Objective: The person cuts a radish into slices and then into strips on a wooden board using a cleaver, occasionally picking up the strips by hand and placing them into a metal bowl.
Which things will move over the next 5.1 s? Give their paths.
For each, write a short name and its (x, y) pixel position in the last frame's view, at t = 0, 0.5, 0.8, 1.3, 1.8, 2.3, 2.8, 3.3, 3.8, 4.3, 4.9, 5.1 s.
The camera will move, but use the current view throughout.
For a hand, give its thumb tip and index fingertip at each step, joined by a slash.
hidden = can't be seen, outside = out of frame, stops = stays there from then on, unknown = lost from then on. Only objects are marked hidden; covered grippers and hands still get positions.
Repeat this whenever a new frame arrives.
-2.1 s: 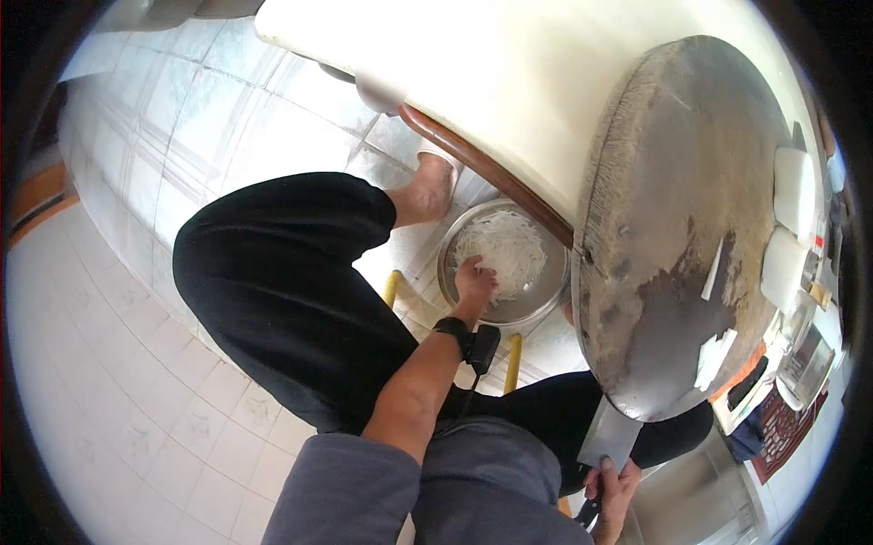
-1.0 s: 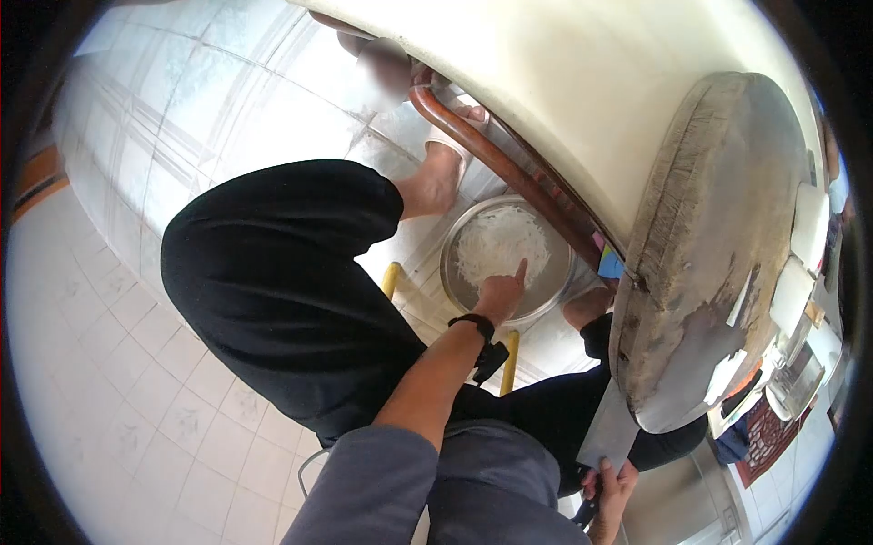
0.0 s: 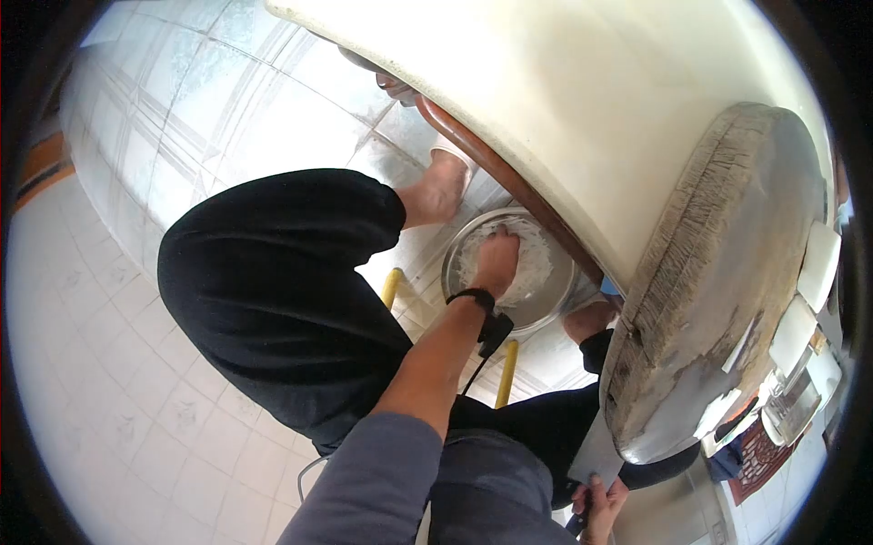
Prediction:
steel cleaver: (596, 456) (594, 456) (592, 458) (595, 456) (596, 455) (601, 447) (599, 450) (604, 477) (600, 480) (604, 491) (612, 497) (631, 512)
narrow white radish piece: hidden hidden hidden hidden hidden hidden (516, 321) (544, 379) hidden hidden (574, 470) (645, 498)
left hand: (511, 250)/(512, 245) (506, 235)/(507, 234) (507, 242)/(507, 241) (489, 285)/(473, 284) (494, 280)/(487, 284) (497, 286)/(492, 284) (526, 297)/(539, 307) (554, 376)/(565, 356) (527, 340)/(545, 325) (538, 344)/(549, 339) (569, 465)/(587, 457) (634, 501)/(643, 501)
right hand: (596, 474)/(587, 478) (597, 473)/(587, 485) (595, 473)/(585, 489) (595, 475)/(588, 476) (596, 474)/(587, 481) (593, 476)/(584, 480) (579, 491)/(574, 489) (574, 515)/(571, 517) (571, 514)/(570, 514) (575, 522)/(573, 523) (579, 533)/(580, 532) outside/(603, 544)

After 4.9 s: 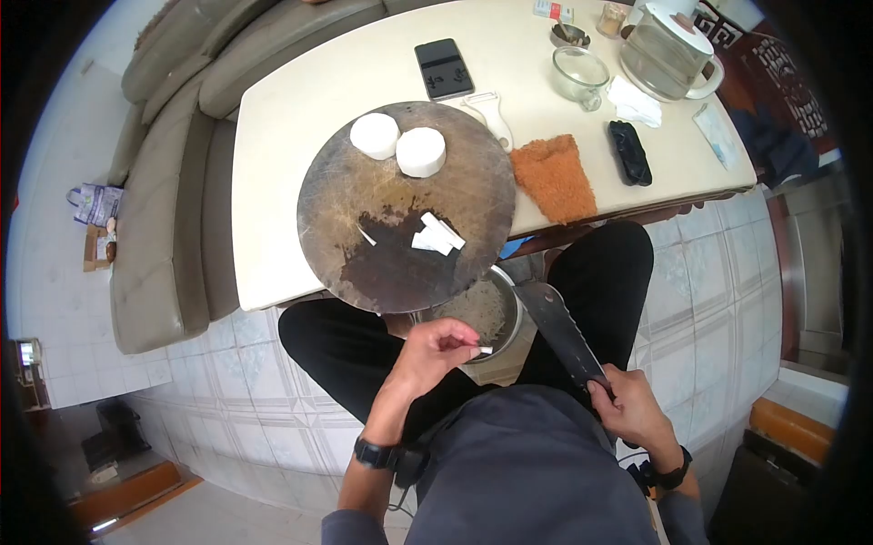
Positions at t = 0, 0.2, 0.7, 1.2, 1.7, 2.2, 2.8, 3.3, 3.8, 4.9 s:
steel cleaver: (562, 335) (543, 323) (460, 270) (434, 293) (392, 277) (412, 286) (407, 251) (413, 230) (414, 233) (434, 233)
narrow white radish piece: (483, 350) (438, 308) (410, 273) (417, 273) (422, 273) (416, 275) stops
left hand: (470, 350)/(473, 335) (429, 317)/(429, 311) (410, 298)/(410, 281) (424, 314)/(421, 302) (423, 311)/(422, 299) (422, 313)/(421, 300) (403, 293)/(403, 282) (368, 242)/(361, 229) (393, 286)/(385, 279) (422, 255)/(409, 237)
right hand: (591, 388)/(595, 387) (585, 380)/(585, 371) (523, 317)/(527, 311) (527, 336)/(514, 307) (476, 309)/(471, 293) (499, 323)/(492, 305) (468, 289)/(479, 287) (473, 282)/(490, 284) (471, 284)/(489, 285) (483, 281)/(500, 285)

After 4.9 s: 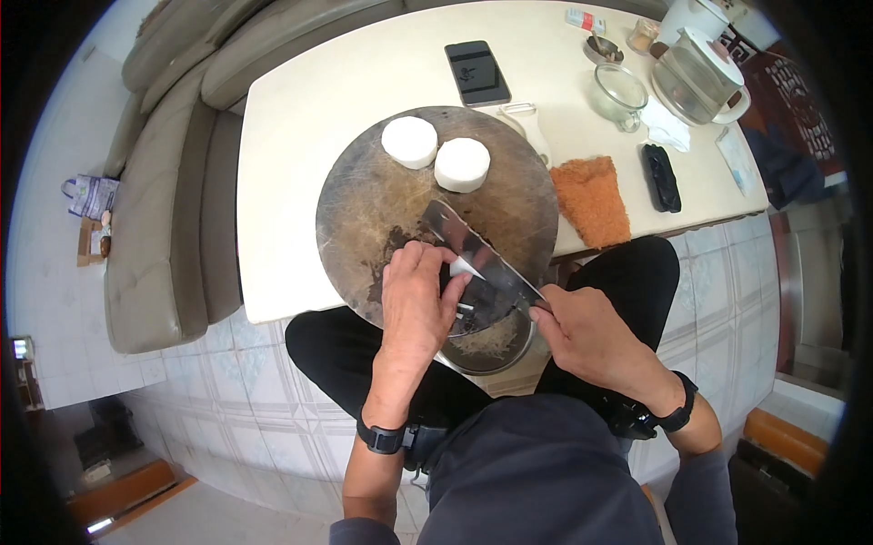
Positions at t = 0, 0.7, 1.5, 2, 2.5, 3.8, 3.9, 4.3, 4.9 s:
steel cleaver: (483, 259) (480, 257) (467, 300) (455, 283) (446, 293) (451, 278) (452, 283) (431, 290) (474, 247)
flat white radish slice: (464, 268) (465, 288) (466, 283) (471, 289) (470, 288) (461, 288) (462, 290) (457, 288) (454, 318)
left hand: (463, 279)/(450, 260) (451, 288)/(453, 274) (462, 321)/(460, 311) (467, 316)/(465, 302) (456, 323)/(460, 308) (466, 315)/(463, 303) (465, 315)/(462, 304) (461, 318)/(458, 310) (408, 278)/(419, 250)
right hand: (534, 314)/(549, 317) (539, 307)/(554, 308) (540, 370)/(538, 350) (530, 350)/(532, 338) (516, 363)/(514, 338) (519, 347)/(522, 336) (524, 351)/(528, 342) (503, 348)/(502, 336) (518, 314)/(524, 337)

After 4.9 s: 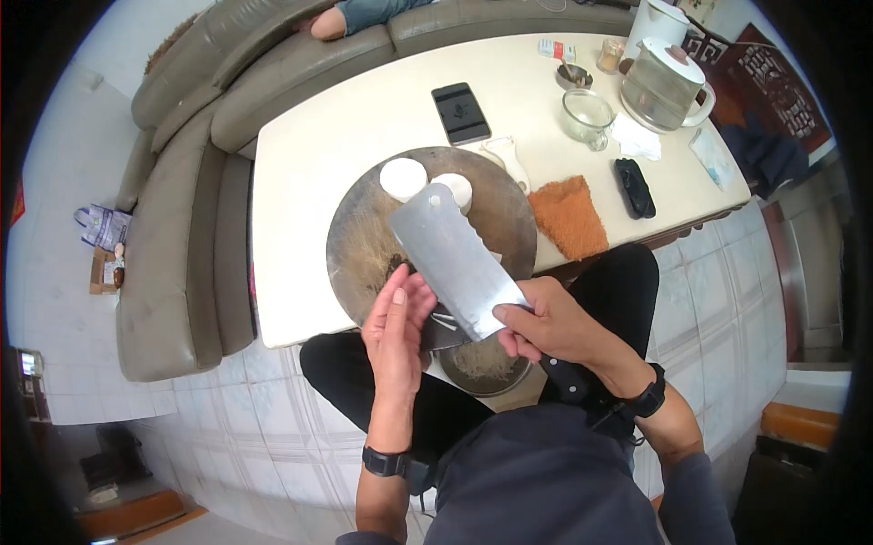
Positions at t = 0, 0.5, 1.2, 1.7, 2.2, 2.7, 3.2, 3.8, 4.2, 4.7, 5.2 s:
steel cleaver: (457, 262) (483, 252) (508, 287) (516, 287) (525, 291) (534, 290) (546, 279) (535, 282) (516, 294) (469, 325) (440, 316)
flat white radish slice: (445, 322) (455, 317) (484, 352) hidden hidden hidden hidden hidden hidden hidden hidden
flat white radish slice: (471, 262) (471, 262) (471, 262) (471, 262) (471, 262) (471, 262) (480, 263) (483, 271) (464, 314) stops
left hand: (405, 292)/(414, 270) (442, 313)/(446, 292) (471, 370)/(485, 351) (441, 339)/(443, 323) (487, 373)/(498, 363) (489, 374)/(496, 362) (479, 285)/(480, 265) (477, 281)/(481, 267) (452, 324)/(466, 311) (456, 349)/(460, 333) (456, 350)/(459, 335)
right hand: (499, 314)/(506, 335) (521, 308)/(522, 327) (544, 340)/(548, 360) (553, 344)/(557, 361) (555, 345)/(559, 363) (565, 345)/(567, 363) (575, 339)/(573, 354) (566, 340)/(566, 355) (554, 355)/(562, 364) (557, 366)/(550, 346) (521, 351)/(519, 337)

